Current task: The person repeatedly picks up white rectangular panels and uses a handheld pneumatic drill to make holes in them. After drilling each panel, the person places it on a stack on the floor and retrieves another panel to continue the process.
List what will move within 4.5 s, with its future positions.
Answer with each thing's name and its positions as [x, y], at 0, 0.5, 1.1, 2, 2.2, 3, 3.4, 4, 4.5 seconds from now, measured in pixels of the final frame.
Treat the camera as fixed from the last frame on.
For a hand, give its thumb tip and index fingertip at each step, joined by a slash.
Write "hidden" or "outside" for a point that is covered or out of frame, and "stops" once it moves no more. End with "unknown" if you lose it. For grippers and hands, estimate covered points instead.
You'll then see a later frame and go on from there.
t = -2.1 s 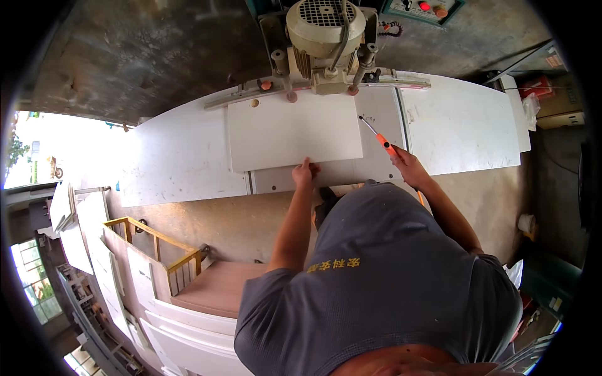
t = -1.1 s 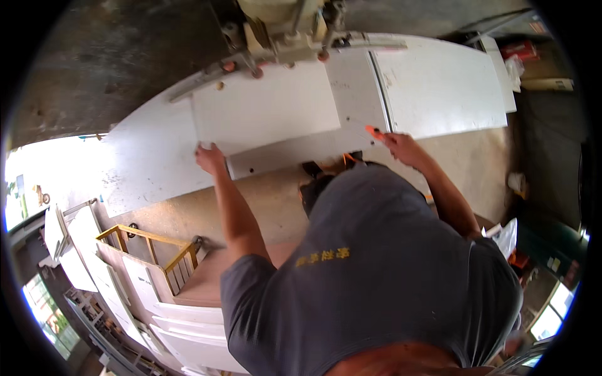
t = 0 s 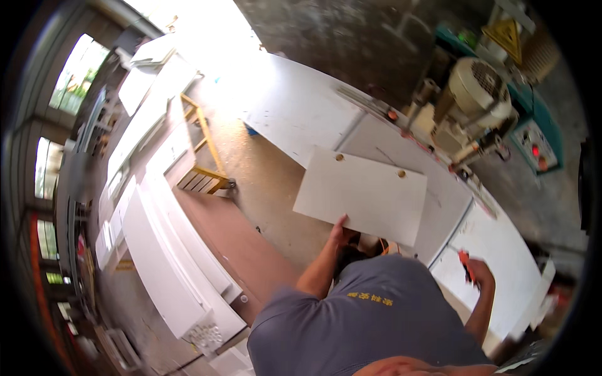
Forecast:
small white panel: [362, 195] [282, 229] [251, 370] outside outside outside stops
small white panel: hidden [167, 154] [167, 154] [167, 154] [167, 154] [167, 154] [170, 161] [181, 146] [163, 122]
orange pneumatic air gun: [466, 261] [419, 231] [324, 186] [278, 180] [267, 176] [279, 132] [216, 128] [211, 121] [201, 86]
left hand: [345, 215]/[354, 213] [294, 261]/[294, 251] outside outside outside [185, 178]/[185, 177] [166, 162]/[163, 163] [164, 160]/[163, 167] [152, 133]/[156, 129]
right hand: [463, 257]/[465, 270] [422, 244]/[418, 236] [329, 196]/[325, 190] [272, 192]/[271, 187] [263, 189]/[264, 186] [278, 141]/[282, 141] [215, 135]/[220, 136] [209, 127]/[213, 129] [203, 88]/[199, 95]

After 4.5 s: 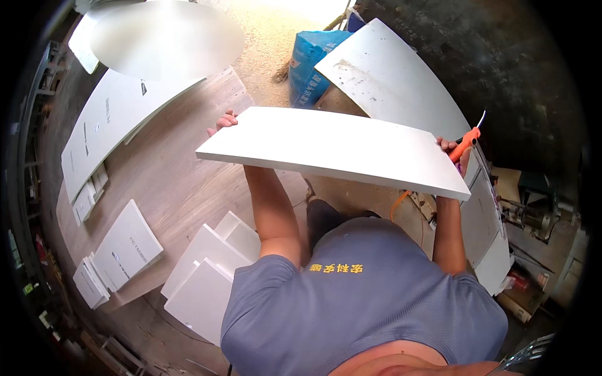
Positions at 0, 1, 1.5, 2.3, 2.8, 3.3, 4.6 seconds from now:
small white panel: [334, 149] [467, 243] [472, 230] [478, 230] [481, 230] stops
orange pneumatic air gun: [466, 143] [463, 313] [458, 315] [477, 274] [480, 256] stops
left hand: [213, 133]/[229, 127] [455, 228]/[457, 225] [457, 225]/[457, 220] [462, 238]/[457, 237] [458, 227]/[467, 213] [461, 224]/[469, 208] [469, 236]/[476, 229]
right hand: [469, 151]/[452, 149] [457, 321]/[460, 318] [454, 316]/[452, 317] [474, 282]/[476, 275] [476, 260]/[477, 256] [479, 257]/[479, 254] [483, 261]/[482, 256]

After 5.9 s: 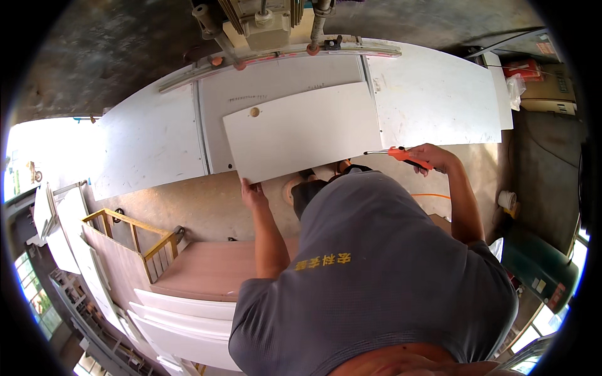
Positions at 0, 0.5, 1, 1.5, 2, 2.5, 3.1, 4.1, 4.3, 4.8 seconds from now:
small white panel: [303, 130] [257, 121] [245, 99] [247, 100] [248, 98] [249, 102] [246, 101] [284, 130] [270, 140] [274, 135]
orange pneumatic air gun: [404, 156] [378, 132] [371, 150] [364, 148] [359, 131] [360, 132] [360, 130] [352, 99] [290, 121] [470, 133]
left hand: [242, 180]/[247, 175] [262, 150]/[261, 150] [251, 123]/[251, 127] [253, 123]/[252, 125] [260, 126]/[265, 134] [262, 129]/[266, 134] [262, 128]/[266, 133] [255, 191]/[257, 192] [235, 204]/[238, 198] [272, 165]/[275, 161]
right hand: [409, 152]/[404, 158] [386, 136]/[380, 134] [381, 160]/[376, 152] [373, 159]/[371, 153] [366, 140]/[363, 137] [369, 142]/[364, 132] [369, 139]/[365, 131] [348, 98]/[352, 108] [291, 119]/[294, 125] [477, 130]/[469, 136]

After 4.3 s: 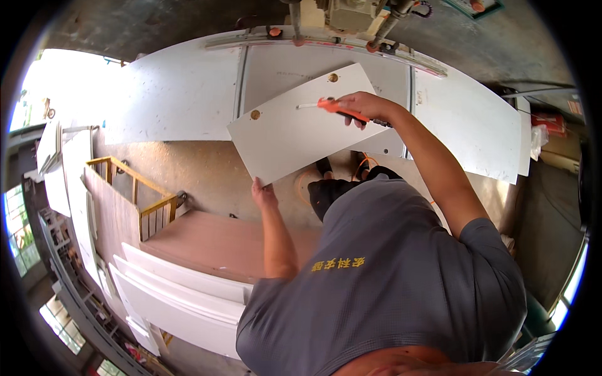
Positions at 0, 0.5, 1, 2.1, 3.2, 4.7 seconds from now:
small white panel: [303, 124] [312, 118] [275, 236] [358, 349] hidden [362, 359]
orange pneumatic air gun: [337, 107] [498, 161] [496, 158] [234, 178] [132, 137] [90, 180]
left hand: [253, 179]/[257, 175] [303, 147]/[307, 144] [300, 271]/[299, 259] [393, 337]/[390, 329] [122, 209]/[125, 206] [99, 216]/[101, 214]
right hand: [340, 104]/[338, 112] [505, 159]/[497, 164] [485, 160]/[476, 167] [242, 174]/[241, 176] [135, 144]/[137, 141] [97, 182]/[94, 183]

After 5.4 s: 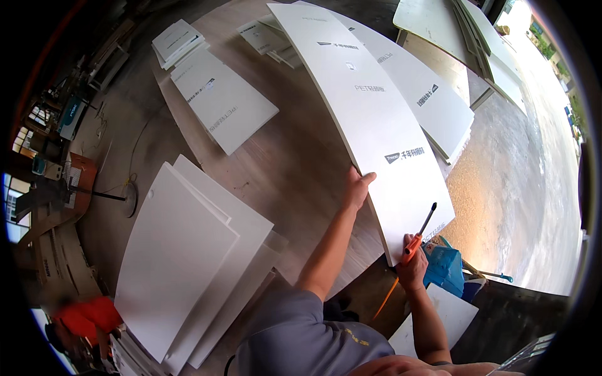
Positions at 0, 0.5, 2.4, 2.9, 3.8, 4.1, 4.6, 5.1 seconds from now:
long white panel: [372, 113] [462, 222] hidden hidden outside outside outside outside
orange pneumatic air gun: [411, 248] [498, 330] outside outside outside outside outside outside
left hand: [375, 173]/[370, 159] [460, 196]/[443, 169] outside outside outside outside outside outside
right hand: [406, 252]/[409, 240] [470, 319]/[486, 321] outside outside outside outside outside outside

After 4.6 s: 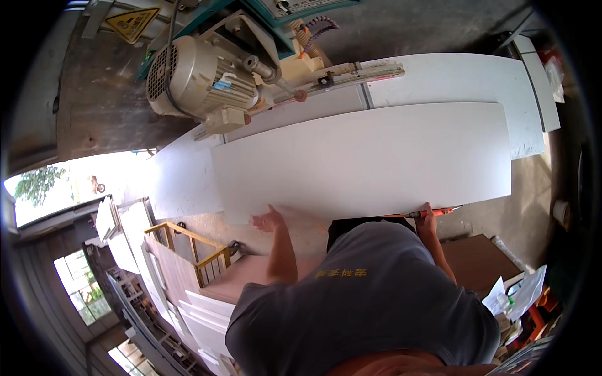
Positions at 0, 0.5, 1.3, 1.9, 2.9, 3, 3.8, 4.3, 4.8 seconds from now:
long white panel: [367, 162] [387, 149] [371, 137] [373, 126] [380, 130] [376, 133] [369, 134] [375, 133] [367, 138]
orange pneumatic air gun: [435, 212] [488, 192] [466, 182] [476, 164] [486, 165] [488, 154] [371, 165] [383, 166] [378, 200]
left hand: [270, 208]/[258, 218] [324, 206]/[330, 207] [291, 195]/[299, 199] [301, 186]/[308, 199] [329, 197]/[318, 172] [351, 193]/[347, 167] [342, 189]/[337, 162] [340, 186]/[333, 163] [288, 200]/[277, 195]
right hand: [426, 206]/[425, 204] [480, 183]/[476, 184] [455, 174]/[453, 179] [462, 156]/[461, 161] [468, 159]/[471, 158] [471, 157]/[474, 152] [372, 176]/[376, 173] [386, 176]/[391, 179] [382, 211]/[387, 211]

